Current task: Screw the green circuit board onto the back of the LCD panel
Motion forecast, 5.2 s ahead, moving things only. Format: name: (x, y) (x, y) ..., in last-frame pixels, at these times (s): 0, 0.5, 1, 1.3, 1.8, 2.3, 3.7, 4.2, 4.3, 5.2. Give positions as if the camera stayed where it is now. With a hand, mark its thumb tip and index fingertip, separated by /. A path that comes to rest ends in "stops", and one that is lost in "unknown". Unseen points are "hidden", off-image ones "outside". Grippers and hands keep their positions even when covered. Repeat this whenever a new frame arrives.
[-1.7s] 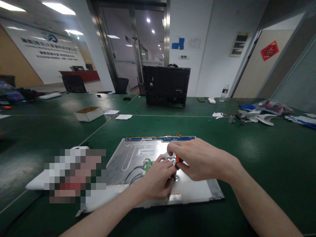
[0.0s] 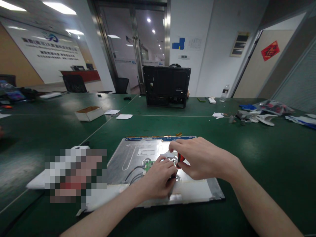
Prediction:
right hand: (181, 163)/(175, 157) (177, 159)/(174, 154) (180, 159)/(174, 155) (174, 158)/(176, 154) (179, 160)/(172, 154) (181, 163)/(173, 157) (176, 162)/(177, 156) (175, 159)/(177, 155) (176, 162)/(178, 158) (179, 162)/(175, 156)

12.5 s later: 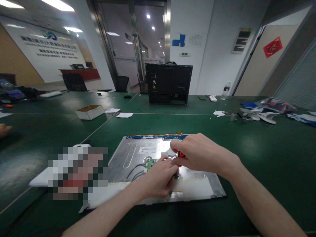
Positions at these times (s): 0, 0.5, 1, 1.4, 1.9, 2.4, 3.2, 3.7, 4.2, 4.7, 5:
right hand: (176, 159)/(179, 155) (179, 157)/(176, 154) (184, 159)/(180, 155) (177, 155)/(180, 153) (179, 158)/(177, 153) (179, 159)/(176, 156) (173, 157)/(178, 156) (180, 161)/(175, 158) (178, 164)/(175, 156) (180, 161)/(174, 156) (174, 159)/(178, 155)

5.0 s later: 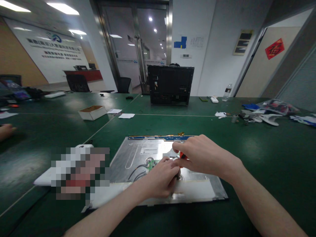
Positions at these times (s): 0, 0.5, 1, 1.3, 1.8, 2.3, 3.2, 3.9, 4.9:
right hand: (176, 161)/(180, 156) (177, 165)/(176, 156) (183, 164)/(175, 155) (176, 160)/(178, 153) (180, 165)/(175, 155) (182, 162)/(174, 154) (184, 166)/(174, 156) (182, 163)/(176, 155) (175, 157)/(178, 150)

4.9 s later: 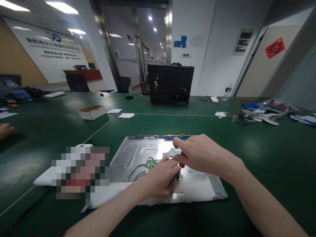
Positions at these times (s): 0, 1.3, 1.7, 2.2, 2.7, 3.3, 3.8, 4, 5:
left hand: (173, 180)/(176, 180) (175, 181)/(179, 178) (175, 181)/(178, 179) (174, 181)/(178, 178) (175, 180)/(178, 179) (176, 178)/(180, 176) stops
right hand: (175, 156)/(178, 150) (181, 160)/(177, 153) (176, 159)/(176, 151) (176, 158)/(177, 151) (178, 159)/(177, 150) (179, 161)/(174, 156) (176, 159)/(177, 157) (180, 163)/(174, 156) (179, 163)/(177, 156)

